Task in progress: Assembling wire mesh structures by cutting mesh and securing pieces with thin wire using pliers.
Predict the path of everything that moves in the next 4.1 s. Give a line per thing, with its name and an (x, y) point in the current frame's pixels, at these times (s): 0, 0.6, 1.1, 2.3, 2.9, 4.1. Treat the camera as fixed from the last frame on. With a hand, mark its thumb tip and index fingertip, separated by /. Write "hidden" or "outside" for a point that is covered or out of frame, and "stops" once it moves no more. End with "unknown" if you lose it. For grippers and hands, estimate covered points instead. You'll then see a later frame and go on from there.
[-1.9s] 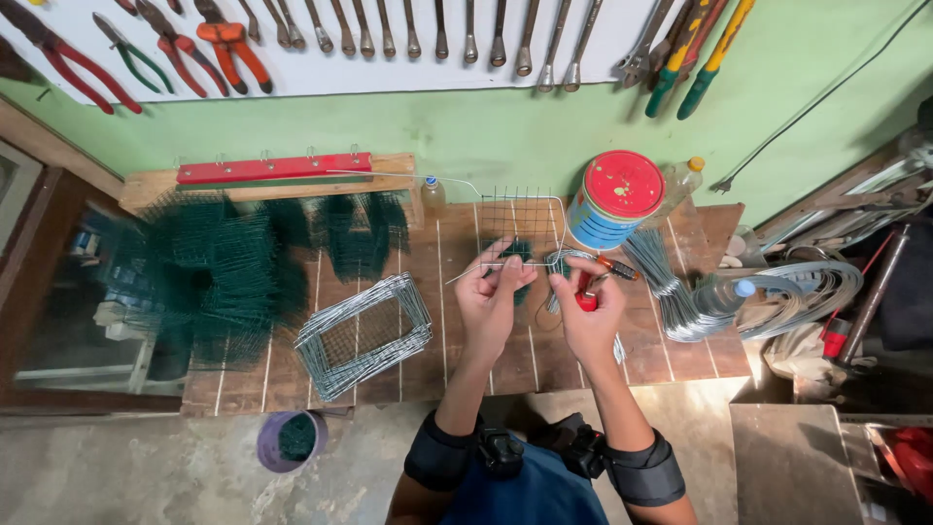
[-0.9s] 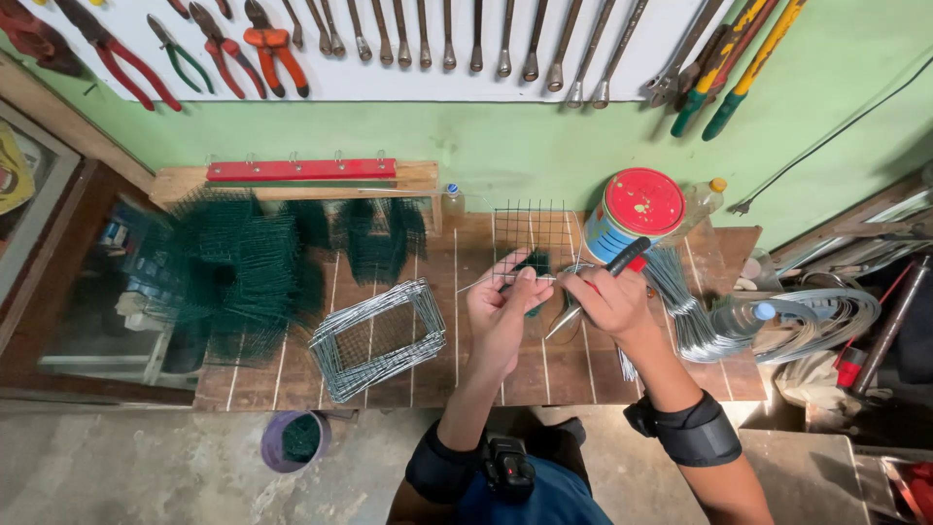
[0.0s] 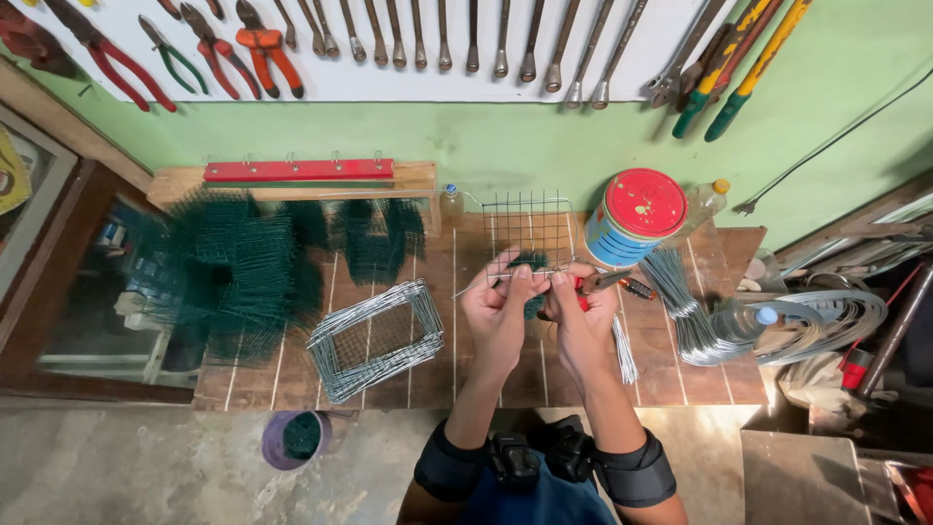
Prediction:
square mesh panel on bent wire frame: (528, 235) (538, 240) (516, 236) (516, 247) (530, 249) (537, 263)
red and black handled pliers: (592, 286) (590, 285) (578, 289) (586, 283) (598, 257) (563, 327)
left hand: (523, 269)/(520, 249) (546, 281)/(527, 252) (536, 271)/(521, 252) (534, 284)/(522, 259) (541, 285)/(531, 260) (551, 283)/(541, 271)
right hand: (558, 276)/(558, 274) (562, 276)/(563, 279) (557, 275)/(560, 270) (550, 285)/(567, 283) (561, 292)/(585, 269) (577, 286)/(551, 320)

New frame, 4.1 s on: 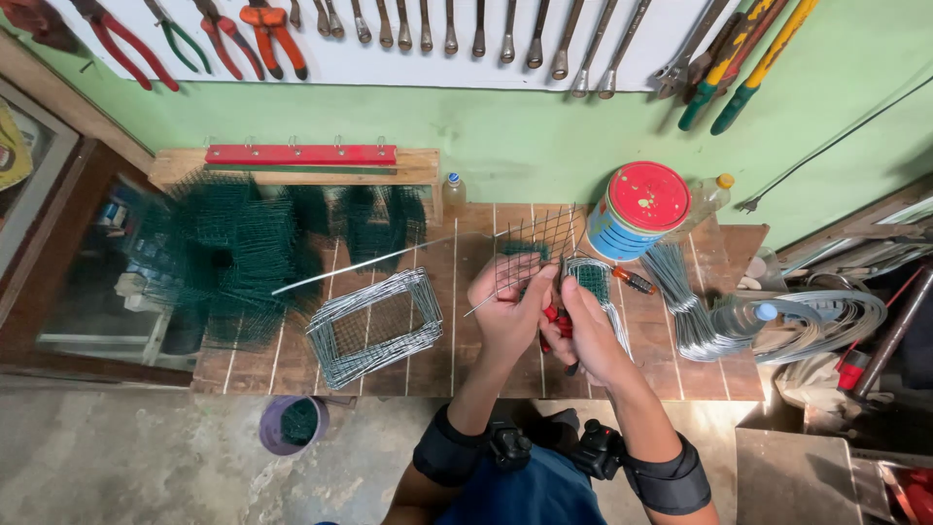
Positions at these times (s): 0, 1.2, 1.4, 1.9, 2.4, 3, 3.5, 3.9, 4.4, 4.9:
square mesh panel on bent wire frame: (534, 251) (517, 227) (532, 230) (553, 251) (545, 240) (517, 233) (528, 236) (534, 231) (529, 221) (528, 222)
red and black handled pliers: (558, 316) (583, 296) (598, 280) (619, 257) (609, 262) (582, 266) (581, 271) (587, 276) (581, 268) (581, 266)
left hand: (548, 271)/(537, 259) (539, 265)/(524, 249) (551, 272)/(538, 250) (528, 282)/(526, 265) (523, 266)/(488, 231) (520, 259)/(517, 237) (538, 283)/(530, 243) (541, 275)/(527, 236) (533, 270)/(518, 237) (534, 271)/(516, 235)
right hand: (574, 276)/(547, 309) (557, 287)/(553, 286) (573, 267)/(571, 259) (592, 253)/(590, 251) (576, 265)/(574, 264) (570, 285)/(559, 261) (561, 287)/(556, 271) (564, 282)/(563, 265) (560, 278)/(556, 264) (566, 286)/(556, 265)

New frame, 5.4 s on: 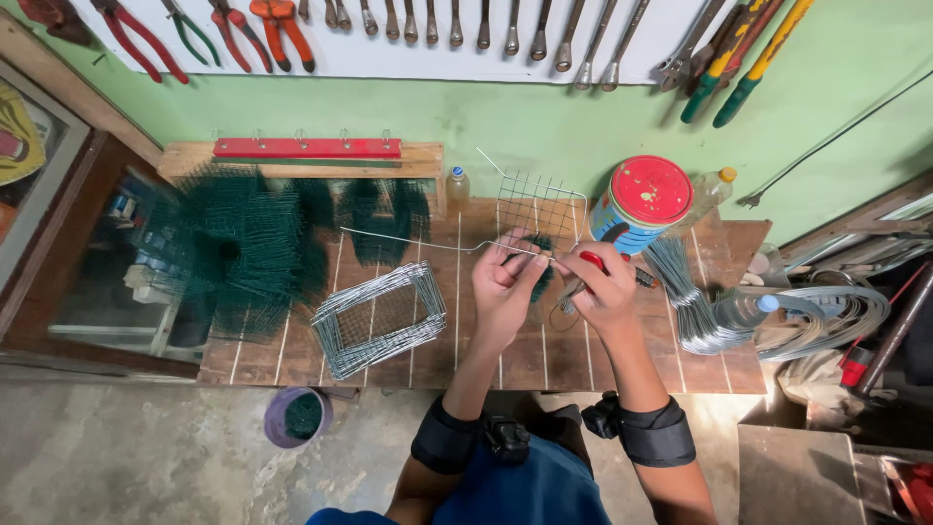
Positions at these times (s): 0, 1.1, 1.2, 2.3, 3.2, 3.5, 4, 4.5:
square mesh panel on bent wire frame: (536, 213) (566, 215) (568, 216) (597, 204) (590, 201) (589, 193) stops
red and black handled pliers: (590, 257) (618, 265) (629, 274) (651, 258) (654, 258) (627, 268) (619, 265) (627, 260)
left hand: (541, 260)/(527, 231) (569, 260)/(559, 238) (578, 259)/(566, 236) (607, 250)/(598, 226) (609, 237)/(590, 212) (621, 229)/(604, 203) (618, 226)/(610, 208) (621, 228)/(615, 212)
right hand: (554, 264)/(563, 259) (580, 264)/(596, 254) (586, 264)/(611, 250) (621, 251)/(629, 251) (644, 250)/(637, 255) (628, 257)/(616, 281) (629, 246)/(612, 268) (635, 239)/(616, 262)

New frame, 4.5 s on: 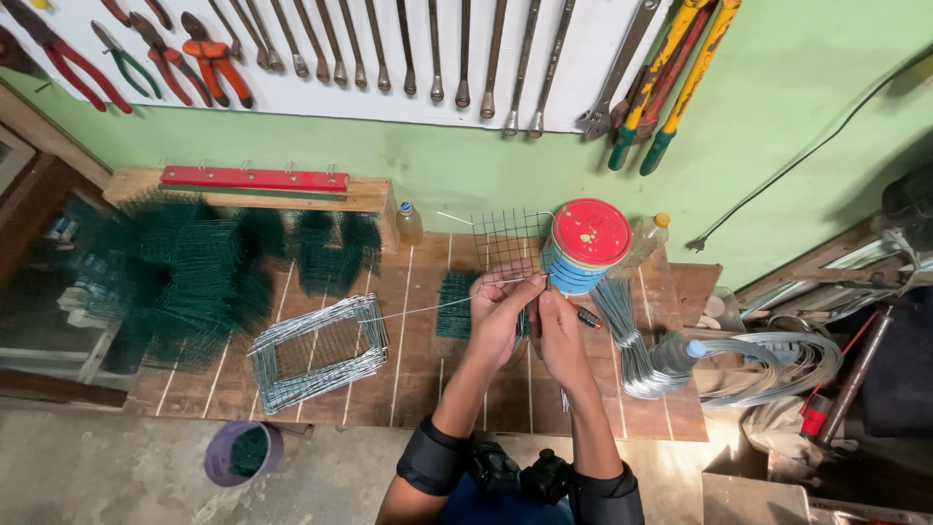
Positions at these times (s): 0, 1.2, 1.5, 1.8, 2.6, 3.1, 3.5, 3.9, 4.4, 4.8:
square mesh panel on bent wire frame: (510, 246) (514, 248) (509, 249) (513, 255) (520, 259) (519, 262) (523, 265) (520, 263) (511, 272) (521, 263)
red and black handled pliers: (542, 312) (568, 295) (585, 284) (578, 283) (581, 279) (582, 278) (581, 278) (570, 299) (539, 326) (576, 308)
left hand: (534, 281)/(532, 265) (526, 277)/(523, 266) (521, 279)/(513, 254) (526, 283)/(523, 265) (531, 288)/(530, 271) (535, 294)/(532, 279) (536, 296)/(538, 283) (533, 292)/(530, 280) (527, 299)/(522, 288) (531, 294)/(529, 281)
right hand: (549, 292)/(534, 313) (553, 286)/(557, 284) (559, 295)/(572, 278) (551, 296)/(564, 280) (550, 298)/(560, 282) (549, 303)/(562, 280) (550, 302)/(566, 280) (547, 298)/(562, 298) (537, 307)/(525, 324) (552, 307)/(560, 296)

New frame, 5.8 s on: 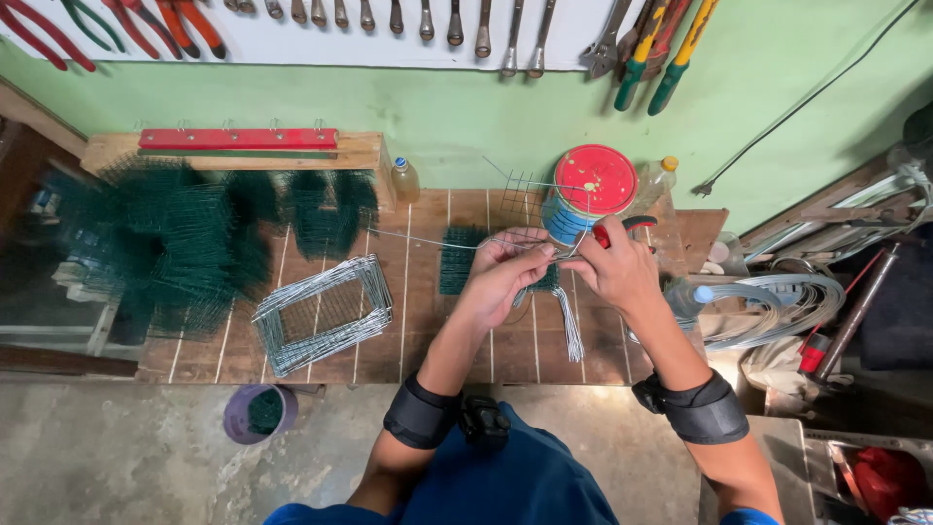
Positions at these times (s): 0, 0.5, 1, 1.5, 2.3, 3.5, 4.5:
square mesh panel on bent wire frame: (531, 213) (526, 212) (524, 211) (521, 220) (520, 222) (487, 222) (426, 233)
red and black handled pliers: (601, 236) (591, 245) (579, 268) (588, 277) (579, 285) (555, 230) (490, 230)
left hand: (542, 250)/(543, 236) (545, 249)/(544, 238) (540, 247)/(540, 235) (538, 255)/(539, 243) (537, 264)/(533, 248) (422, 223)/(444, 227) (372, 214)/(393, 237)
right hand: (561, 266)/(577, 243) (553, 260)/(577, 254) (552, 261)/(573, 252) (561, 260)/(564, 256) (559, 267)/(559, 260) (540, 208)/(531, 214) (472, 218)/(465, 227)

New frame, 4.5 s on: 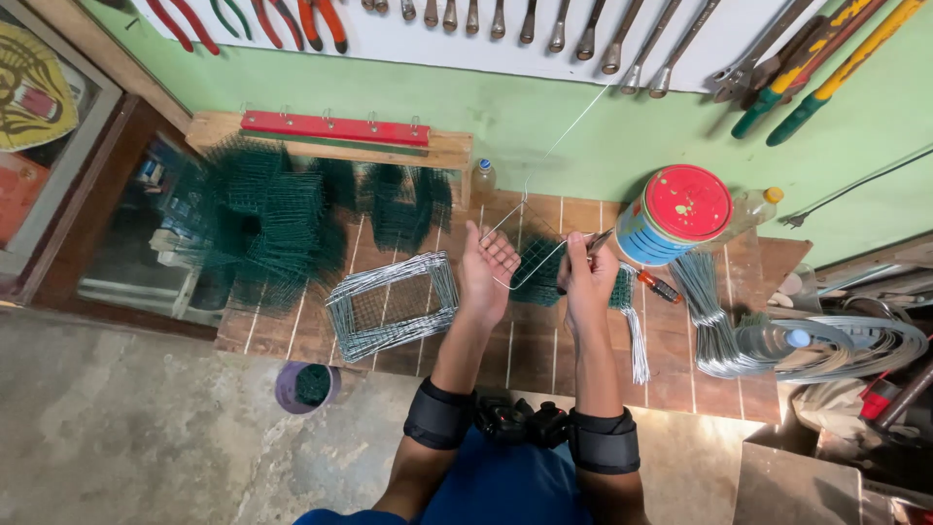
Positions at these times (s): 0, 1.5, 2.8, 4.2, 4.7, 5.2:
square mesh panel on bent wire frame: (522, 245) (519, 227) (523, 231) (522, 217) (525, 223) (543, 234)
red and black handled pliers: (592, 251) (602, 270) (603, 273) (600, 272) (597, 284) (606, 292)
left hand: (468, 220)/(485, 244) (536, 263)/(534, 231) (523, 270)/(468, 204) (552, 257)/(544, 232) (556, 259)/(548, 237) (570, 270)/(566, 251)
right hand: (575, 236)/(565, 244) (583, 253)/(570, 256) (587, 257)/(577, 259) (581, 253)/(569, 253) (572, 267)/(570, 256) (586, 269)/(582, 270)

